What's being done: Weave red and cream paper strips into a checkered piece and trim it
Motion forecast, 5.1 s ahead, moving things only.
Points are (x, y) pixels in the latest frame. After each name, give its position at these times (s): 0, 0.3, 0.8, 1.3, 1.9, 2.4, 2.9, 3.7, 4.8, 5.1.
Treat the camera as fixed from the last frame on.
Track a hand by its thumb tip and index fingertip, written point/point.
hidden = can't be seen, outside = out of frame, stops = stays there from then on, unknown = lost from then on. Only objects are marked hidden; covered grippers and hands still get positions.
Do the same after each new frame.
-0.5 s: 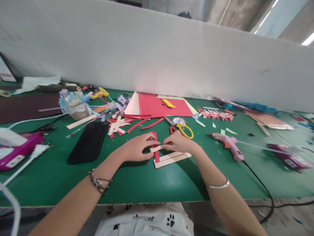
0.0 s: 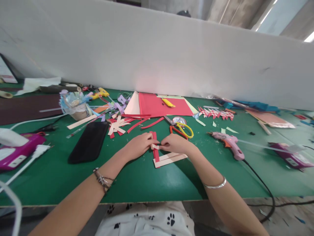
folded cream paper strip: (158, 147) (157, 147) (158, 147) (158, 147) (158, 145) (159, 145) (156, 144) (158, 145) (160, 150) (162, 152)
left hand: (152, 144)/(158, 144) (152, 144)/(155, 146) (154, 145)/(155, 146) (155, 143)/(156, 136) (147, 139)/(149, 133) (155, 157)/(154, 140) (146, 142)/(152, 141) (146, 144)/(151, 144) (156, 159)/(156, 142) (156, 160)/(157, 144)
right hand: (159, 147)/(168, 152) (160, 148)/(169, 151) (160, 148)/(169, 150) (159, 148)/(170, 150) (160, 145)/(164, 148) (161, 145)/(159, 142) (159, 142)/(161, 145) (161, 141)/(170, 146) (167, 146)/(165, 149) (171, 148)/(169, 152)

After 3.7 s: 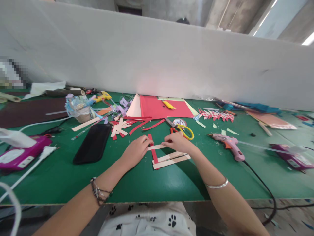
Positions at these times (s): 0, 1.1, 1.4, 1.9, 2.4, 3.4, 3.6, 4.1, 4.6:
folded cream paper strip: (159, 146) (161, 151) (164, 153) (165, 152) (170, 150) (167, 153) (166, 153) stops
left hand: (148, 145)/(153, 146) (157, 160)/(158, 144) (158, 161)/(158, 146) (157, 180)/(163, 156) (152, 192)/(159, 161) (146, 207)/(158, 171) (145, 207)/(157, 172) (146, 209)/(160, 175) (158, 179)/(156, 166)
right hand: (162, 143)/(171, 147) (169, 147)/(166, 150) (172, 149)/(170, 153) (172, 148)/(169, 149) (159, 175)/(155, 154) (165, 186)/(158, 163) (169, 185)/(163, 163) (170, 183)/(164, 164) (163, 170)/(158, 164)

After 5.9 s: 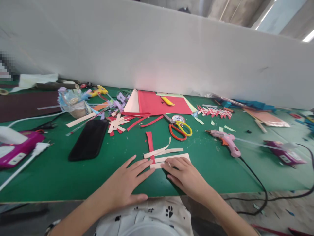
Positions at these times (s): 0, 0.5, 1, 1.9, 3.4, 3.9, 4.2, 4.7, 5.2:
folded cream paper strip: (160, 151) (160, 151) (160, 151) (160, 151) (156, 153) (154, 152) stops
right hand: (169, 174)/(161, 167) (168, 166)/(166, 161) (168, 162)/(169, 167) (165, 160)/(162, 164) (169, 157)/(169, 161) (160, 160)/(159, 154) (163, 154)/(160, 158) (163, 155)/(160, 158) (163, 158)/(161, 159)

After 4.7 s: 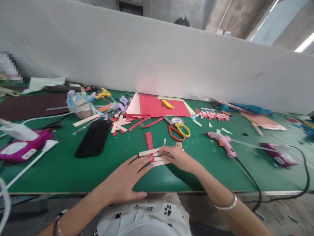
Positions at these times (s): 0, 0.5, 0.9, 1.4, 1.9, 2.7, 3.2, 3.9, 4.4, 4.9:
folded cream paper strip: (154, 151) (154, 151) (154, 152) (154, 151) (155, 151) (156, 153) (156, 155) (155, 155) (154, 146) (156, 144)
right hand: (163, 154)/(160, 157) (162, 156)/(161, 158) (158, 157)/(159, 160) (159, 150)/(155, 146) (155, 148)/(159, 153) (156, 154)/(156, 153) (154, 149)/(162, 156) (156, 154)/(155, 155) (155, 146)/(151, 146) (157, 145)/(152, 142)

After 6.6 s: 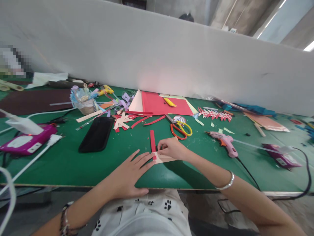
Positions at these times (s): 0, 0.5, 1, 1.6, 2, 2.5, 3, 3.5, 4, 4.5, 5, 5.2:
folded cream paper strip: (161, 153) (161, 153) (165, 152) (172, 154) (172, 151) (167, 146) (166, 146) (167, 145) (163, 148) stops
folded red paper strip: (153, 145) (153, 145) (153, 145) (157, 145) (157, 144) (150, 145) (149, 146) (149, 144) (148, 143) stops
folded cream paper strip: (171, 159) (171, 159) (171, 159) (174, 163) (174, 161) (170, 154) (170, 154) (170, 154) (167, 156) stops
left hand: (146, 191)/(157, 162) (146, 190)/(157, 163) (147, 193)/(156, 163) (149, 193)/(156, 164) (154, 192)/(157, 163) (168, 187)/(159, 161) (166, 191)/(158, 162) (163, 188)/(158, 160) (147, 185)/(152, 159) (142, 193)/(152, 158) (141, 186)/(152, 160) (143, 179)/(151, 160)
right hand: (159, 152)/(159, 153) (160, 152)/(160, 153) (167, 150)/(167, 152) (180, 151)/(181, 154) (182, 147)/(183, 152) (171, 157)/(163, 149) (168, 164)/(165, 146) (175, 154)/(173, 142) (158, 159)/(154, 149) (157, 159)/(153, 151) (159, 157)/(154, 150) (164, 153)/(159, 150)

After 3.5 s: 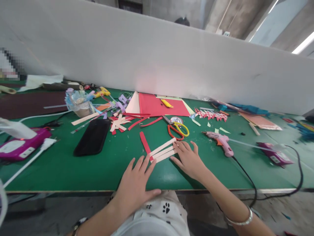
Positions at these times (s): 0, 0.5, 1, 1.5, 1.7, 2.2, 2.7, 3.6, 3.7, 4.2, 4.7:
folded red paper strip: (152, 122) (152, 122) (152, 122) (152, 122) (152, 122) (149, 124) (153, 123) (164, 127) (166, 125) (165, 123) (165, 123)
left hand: (160, 190)/(155, 161) (144, 187)/(149, 161) (140, 195)/(149, 160) (138, 189)/(149, 162) (141, 181)/(149, 162) (141, 176)/(148, 162) (140, 174)/(148, 162) (152, 155)/(154, 154) (153, 160)/(154, 158) (152, 163)/(149, 160) (151, 161)/(150, 161)
right hand: (172, 155)/(171, 143) (155, 161)/(151, 151) (154, 160)/(151, 152) (156, 159)/(151, 151) (161, 155)/(156, 151) (159, 123)/(152, 120) (162, 125)/(160, 125) (166, 134)/(167, 135) (167, 132)/(168, 133) stops

